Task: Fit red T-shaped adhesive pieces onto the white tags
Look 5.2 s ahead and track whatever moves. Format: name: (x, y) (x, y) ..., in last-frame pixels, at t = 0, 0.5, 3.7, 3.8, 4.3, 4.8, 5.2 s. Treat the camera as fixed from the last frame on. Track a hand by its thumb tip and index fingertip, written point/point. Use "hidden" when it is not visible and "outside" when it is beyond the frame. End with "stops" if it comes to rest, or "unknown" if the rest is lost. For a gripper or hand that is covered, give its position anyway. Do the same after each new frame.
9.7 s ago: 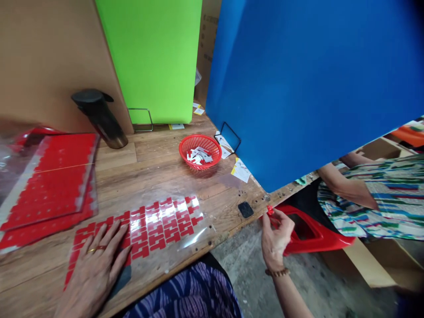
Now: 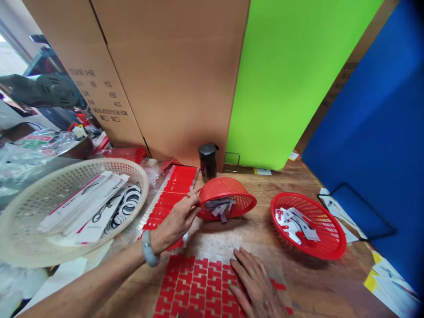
red plastic basket: (225, 199) (232, 203) (59, 131) stops
pile of white tags: (220, 208) (231, 233) stops
white slotted tag: hidden (257, 247) (257, 247) (257, 247) (257, 247) (263, 254) outside
left hand: (200, 208)/(205, 209) (202, 215)/(216, 212) (112, 157)/(112, 154) (149, 207)/(148, 195) outside outside outside
right hand: (236, 283)/(231, 263) (237, 284)/(231, 262) (236, 284)/(229, 262) (235, 287)/(229, 265) (260, 247)/(257, 242) (262, 250)/(263, 240) outside/(240, 307)

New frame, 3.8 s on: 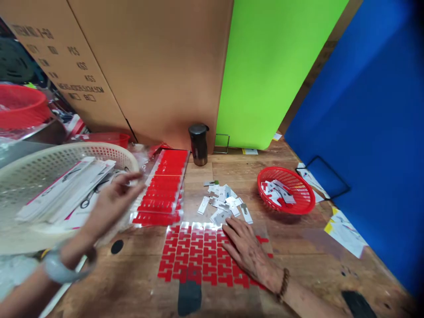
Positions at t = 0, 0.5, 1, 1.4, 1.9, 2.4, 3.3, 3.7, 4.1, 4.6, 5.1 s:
clear sheet of red T-shaped adhesives: (208, 255) (208, 255) (208, 255) (208, 255) (208, 255) (208, 255) (208, 255) (207, 274) (208, 266) (208, 267) (210, 270)
white slotted tag: (246, 214) (246, 214) (250, 218) (227, 268) (232, 305) (225, 300) (240, 256) (236, 252) (235, 245) (234, 243) (234, 247)
red T-shaped adhesive piece: hidden hidden hidden hidden hidden hidden hidden hidden (259, 254) (256, 262) (266, 278)
left hand: (144, 184)/(141, 175) (222, 295)/(229, 271) (225, 297)/(229, 273) (235, 285)/(227, 276) outside/(230, 315) (231, 314)/(224, 310) (247, 259)/(242, 256) (244, 256)/(237, 254) (243, 248)/(237, 244) (239, 245)/(236, 241) (239, 253)/(235, 244)
right hand: (228, 245)/(222, 230) (248, 213)/(245, 210) (249, 214)/(250, 207) (234, 273)/(233, 256) (243, 302)/(235, 289) (236, 313)/(232, 285) (265, 265)/(264, 272) (262, 262)/(253, 259) (264, 262)/(259, 268) (262, 264)/(259, 271) (272, 277)/(275, 279)

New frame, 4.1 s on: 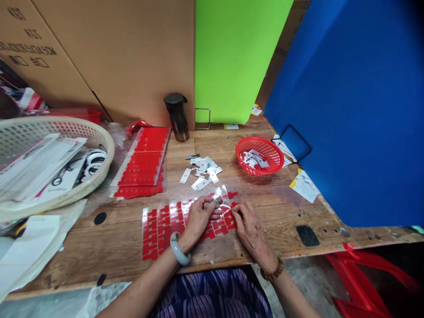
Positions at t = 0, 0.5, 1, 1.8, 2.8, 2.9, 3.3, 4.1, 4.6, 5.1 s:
white slotted tag: (214, 203) (214, 203) (213, 206) (204, 231) (205, 229) (205, 229) (203, 227) (201, 226) stops
red T-shaped adhesive piece: (233, 207) (231, 212) (237, 220) (212, 230) (212, 228) (212, 228) (211, 227) (210, 226) stops
left hand: (220, 202)/(216, 202) (217, 202)/(215, 200) (217, 207)/(214, 202) (211, 239)/(209, 225) (210, 236)/(211, 223) (210, 236)/(210, 222) (213, 229)/(209, 222) (212, 228)/(206, 220) stops
right hand: (237, 211)/(233, 217) (236, 213)/(233, 218) (242, 219)/(245, 220) (218, 229)/(221, 232) (218, 227)/(221, 230) (218, 227)/(220, 230) (217, 227)/(219, 230) (218, 223)/(216, 227) (215, 223)/(214, 226) (218, 218)/(220, 205)

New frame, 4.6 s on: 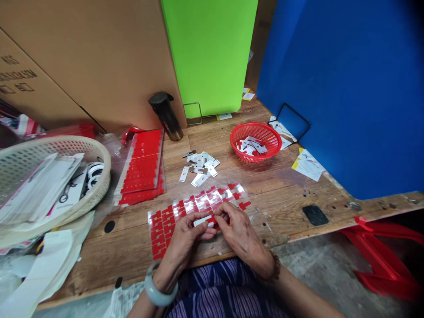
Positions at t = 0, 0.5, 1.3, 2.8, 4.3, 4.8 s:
white slotted tag: (203, 221) (202, 220) (225, 183) hidden hidden hidden
red T-shaped adhesive piece: (212, 220) (214, 217) (231, 187) hidden hidden hidden
white slotted tag: hidden hidden hidden (205, 219) (215, 213) (222, 209)
left hand: (213, 222)/(209, 215) (213, 220)/(209, 214) (209, 213)/(206, 204) (209, 217)/(212, 223) (220, 214)/(216, 212) (226, 210)/(224, 209)
right hand: (218, 216)/(216, 220) (220, 211)/(221, 198) (234, 182)/(237, 185) (213, 209)/(208, 202) (245, 221)/(243, 225) (246, 221)/(240, 222)

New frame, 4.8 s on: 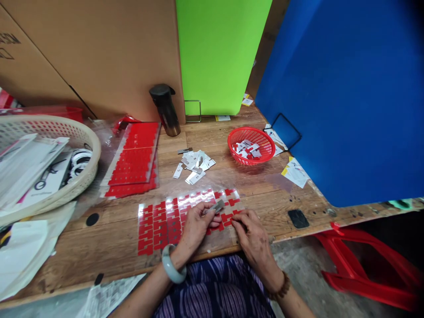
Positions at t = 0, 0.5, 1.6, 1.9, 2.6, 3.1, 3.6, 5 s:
white slotted tag: (215, 208) (218, 204) (204, 224) (204, 224) (203, 220) (202, 221) stops
red T-shaped adhesive piece: (230, 221) (230, 226) (212, 222) stops
left hand: (219, 209)/(217, 208) (222, 206)/(219, 204) (211, 232)/(211, 221) (212, 231)/(211, 221) (213, 224)/(209, 217) stops
right hand: (237, 221)/(231, 221) (238, 228)/(238, 236) (217, 222)/(218, 225) (217, 222)/(218, 225) (216, 223)/(216, 227) (219, 220)/(218, 223) (219, 219)/(217, 223) (212, 215)/(212, 224)

